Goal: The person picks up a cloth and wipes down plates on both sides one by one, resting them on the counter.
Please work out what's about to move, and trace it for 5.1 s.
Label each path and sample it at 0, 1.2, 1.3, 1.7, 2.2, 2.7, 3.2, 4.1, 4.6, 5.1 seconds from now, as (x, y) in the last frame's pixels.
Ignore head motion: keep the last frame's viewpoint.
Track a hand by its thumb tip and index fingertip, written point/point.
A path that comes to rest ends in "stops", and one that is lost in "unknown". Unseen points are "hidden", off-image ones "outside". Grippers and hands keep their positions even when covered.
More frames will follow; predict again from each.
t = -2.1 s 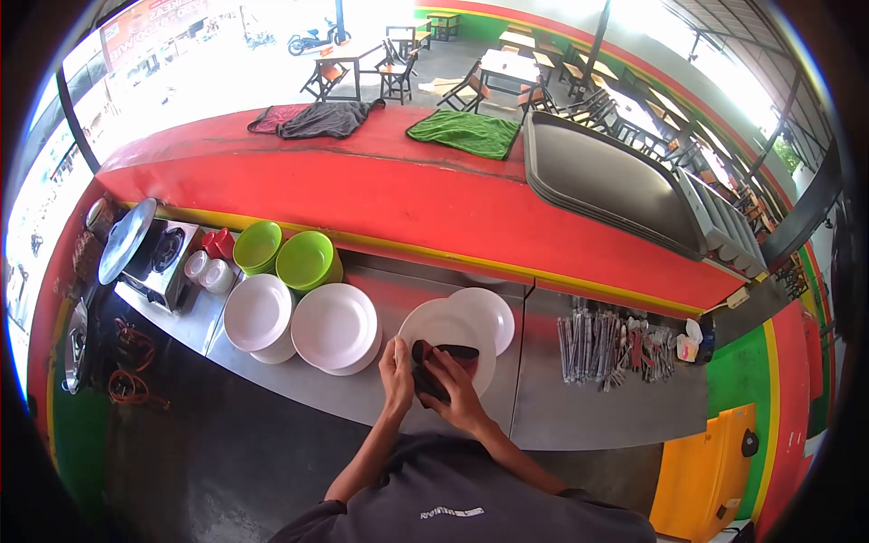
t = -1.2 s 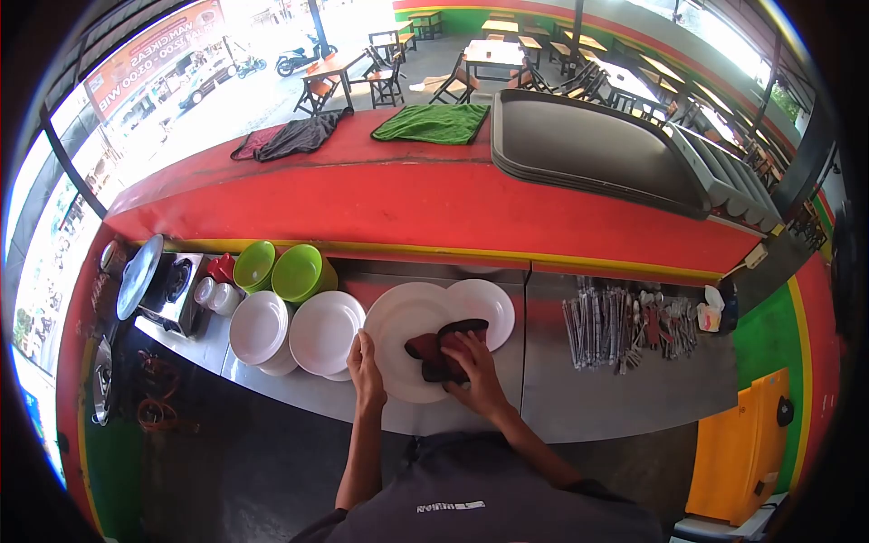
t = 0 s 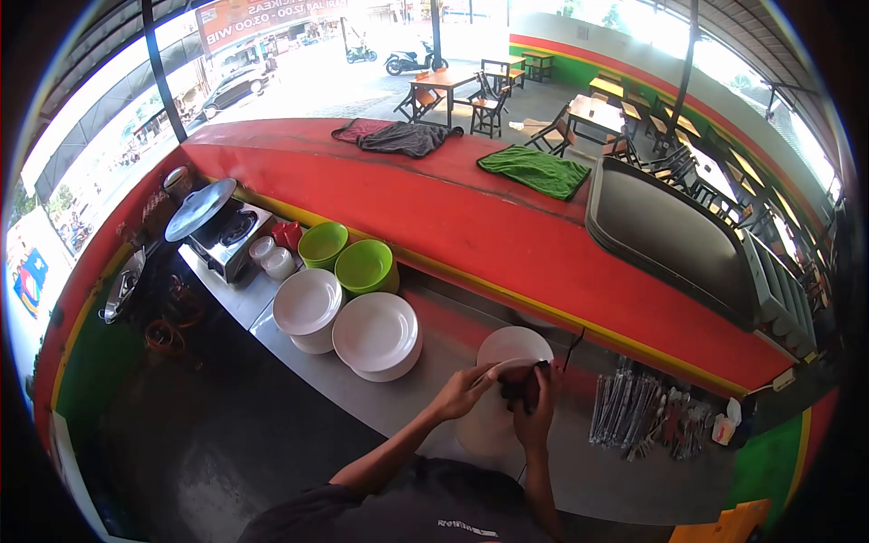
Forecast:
maroon and black cloth: (520, 386) (505, 386) (502, 389) (501, 387) (526, 370) (520, 386) (508, 397) (487, 415) stops
white plate: (500, 405) (512, 370) (510, 370) (517, 383) (518, 406) (504, 409) (477, 415) (469, 422) stops
left hand: (495, 373)/(500, 363) (472, 344)/(481, 336) (469, 345)/(480, 338) (479, 358)/(489, 352) (493, 368)/(497, 379) (474, 372)/(477, 393) (446, 383)/(459, 389) (441, 389)/(451, 399) stops
right hand: (519, 400)/(538, 367) (490, 415)/(511, 377) (484, 418)/(503, 379) (471, 422)/(488, 377) (505, 390)/(525, 352) (512, 404)/(534, 369) unknown

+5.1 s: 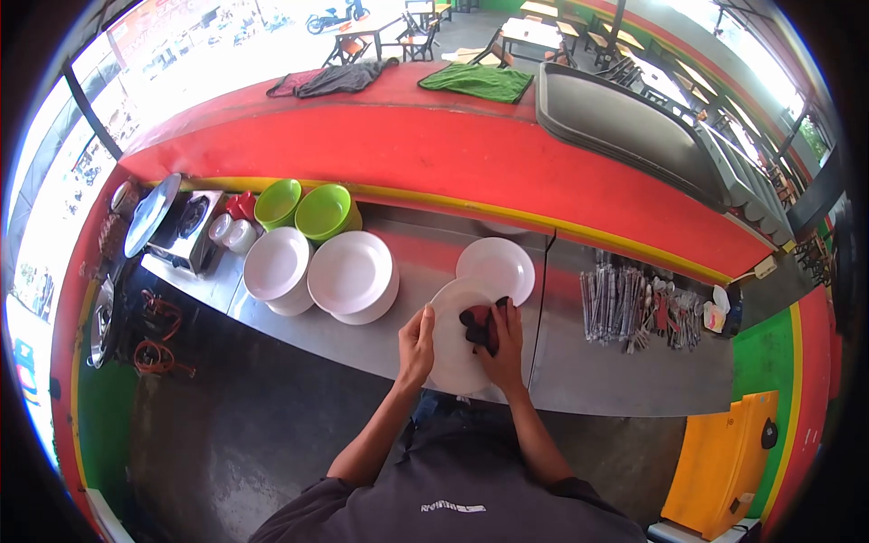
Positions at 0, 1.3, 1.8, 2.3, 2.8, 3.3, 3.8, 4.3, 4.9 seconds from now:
maroon and black cloth: (482, 326) (438, 334) (420, 357) (416, 404) (395, 402) (387, 386) (438, 357) (438, 333) (424, 290)
white plate: (468, 335) (451, 367) (412, 410) (386, 405) (379, 434) (382, 429) (410, 371) (454, 320) (457, 304)
left hand: (427, 307)/(441, 318) (392, 325)/(417, 347) (365, 370)/(385, 377) (340, 375)/(358, 368) (346, 399)/(359, 391) (350, 390)/(363, 386) (373, 340)/(382, 330) (396, 294)/(423, 301) (387, 270)/(424, 283)
right hand: (481, 346)/(494, 306) (419, 358)/(421, 318) (407, 373)/(418, 337) (410, 420)/(426, 390) (392, 410)/(407, 381) (378, 400)/(382, 367) (433, 375)/(449, 338) (425, 365)/(422, 318) (413, 313)/(413, 271)

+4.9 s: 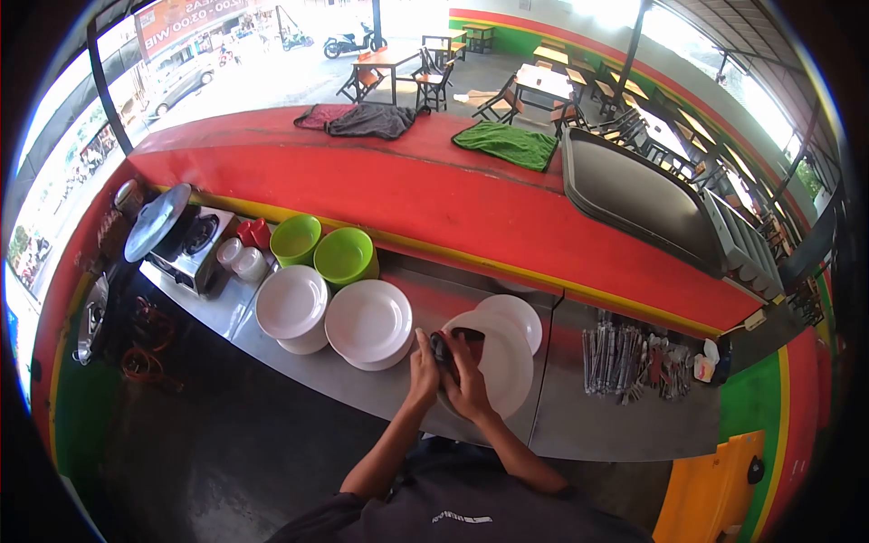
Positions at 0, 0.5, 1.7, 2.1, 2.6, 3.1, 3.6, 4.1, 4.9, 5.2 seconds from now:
maroon and black cloth: (456, 352) (457, 393) (485, 334) (507, 321) (498, 347) (488, 330) (535, 322) (570, 341) (565, 349) (561, 339)
white plate: (485, 365) (468, 366) (497, 370) (490, 346) (484, 334) (499, 356) (488, 347) (506, 365) (508, 354) (503, 361)
left hand: (422, 330)/(453, 343) (427, 337)/(438, 344) (463, 329)/(472, 340) (459, 312)/(463, 333) (444, 306)/(453, 326) (460, 319)/(467, 339) (449, 314)/(450, 337) (459, 328)/(471, 329) (471, 333)/(472, 354) (481, 335)/(478, 351)
right hand: (443, 372)/(447, 334) (452, 421)/(450, 382) (469, 352)/(479, 317) (499, 339)/(506, 304) (483, 369)/(491, 333) (473, 352)/(478, 313) (530, 329)/(541, 308) (582, 345)/(568, 332) (575, 345)/(565, 337) (570, 345)/(565, 328)

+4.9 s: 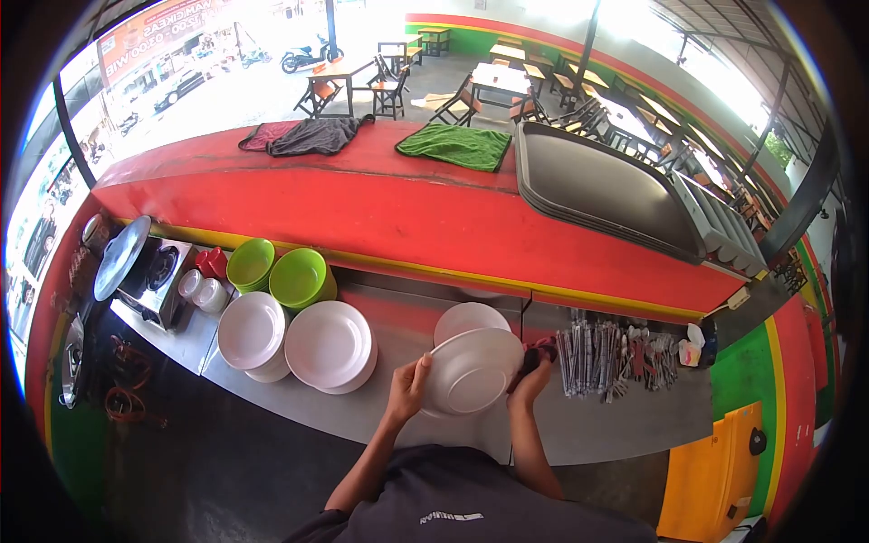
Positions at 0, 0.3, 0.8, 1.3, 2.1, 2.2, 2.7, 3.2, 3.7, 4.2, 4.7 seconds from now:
maroon and black cloth: (535, 358) (528, 352) (475, 350) (508, 342) (510, 351) (512, 353) (498, 338) (477, 343) (437, 361) (470, 320) (484, 334)
white plate: (471, 372) (465, 382) (456, 385) (459, 366) (457, 357) (461, 363) (448, 380) (441, 348) (458, 387) (461, 369) (433, 338)
left hand: (426, 356)/(431, 377) (437, 357)/(438, 373) (440, 359)/(438, 374) (415, 348)/(427, 372) (400, 350)/(427, 356) (406, 357)/(432, 364) (403, 343)/(424, 351) (371, 338)/(400, 338) (415, 340)/(441, 352) (424, 342)/(434, 358) (373, 334)/(400, 331)
right hand: (546, 354)/(534, 345) (537, 358)/(531, 339) (472, 361)/(485, 328) (507, 351)/(509, 337) (512, 345)/(510, 337) (520, 344)/(510, 336) (497, 341)/(500, 329) (466, 360)/(487, 328) (432, 374)/(443, 334) (465, 327)/(475, 305) (472, 349)/(488, 323)

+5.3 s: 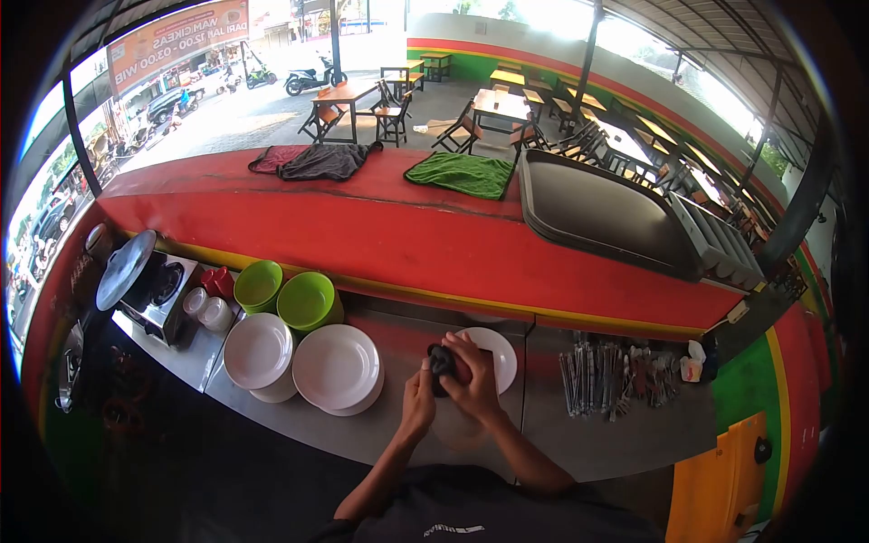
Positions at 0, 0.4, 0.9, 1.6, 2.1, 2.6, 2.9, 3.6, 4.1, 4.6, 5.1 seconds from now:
maroon and black cloth: (447, 367) (426, 384) (469, 380) (471, 360) (455, 388) (514, 384) (537, 395) (541, 383) (511, 413) (505, 413) (503, 424)
white plate: (462, 406) (448, 381) (437, 368) (457, 393) (453, 384) (466, 382) (492, 389) (478, 413) (458, 414) (454, 408) (460, 401)
left hand: (423, 360)/(447, 367) (396, 359)/(421, 363) (379, 356)/(403, 356) (416, 364)/(436, 375) (410, 363)/(427, 374) (433, 365)/(443, 382) (451, 381)/(453, 403) (435, 407)/(445, 405) (422, 402)/(426, 406) (420, 405)/(422, 400) (431, 403)/(428, 396)
right hand: (443, 374)/(447, 340) (426, 406)/(425, 368) (464, 394)/(482, 361) (462, 370)/(477, 340) (446, 406)/(459, 367) (524, 370)/(511, 357) (558, 376)/(532, 362) (551, 380)/(538, 375) (512, 402)/(511, 402) (504, 403)/(504, 406) (505, 411)/(504, 415)

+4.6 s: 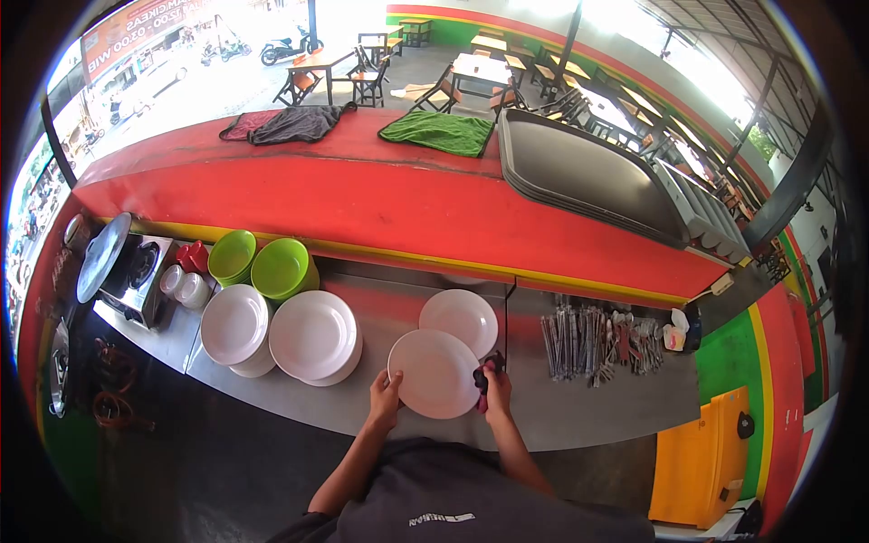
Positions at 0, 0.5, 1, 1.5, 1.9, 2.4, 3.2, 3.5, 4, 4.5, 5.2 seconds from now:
maroon and black cloth: (487, 377) (486, 389) (497, 373) (485, 378) (480, 388) (460, 396) (457, 391) (465, 379) (465, 351) (439, 313) (418, 321)
white plate: (434, 373) (452, 362) (475, 340) (470, 319) stops
white plate: (312, 335) (312, 335) (312, 335) (312, 335) (312, 335) (312, 335) (313, 340) (304, 338) (297, 329) (365, 311) (434, 338)
left hand: (400, 371)/(401, 366) (411, 369)/(407, 361) (429, 359)/(425, 353) (436, 355)/(438, 355) (416, 367)/(417, 368) (338, 368)/(319, 390) (319, 371)/(286, 372) (308, 365)/(278, 370) (276, 356)/(264, 345) (319, 332)/(331, 322) (383, 324)/(396, 320)
right hand: (486, 367)/(486, 370) (487, 376)/(486, 379) (500, 364)/(499, 365) (495, 364)/(491, 362) (494, 375)/(490, 373) (475, 386)/(469, 383) (467, 385)/(463, 381) (479, 372)/(475, 367) (480, 343)/(474, 334) (441, 313)/(441, 298) (406, 334)/(409, 302)

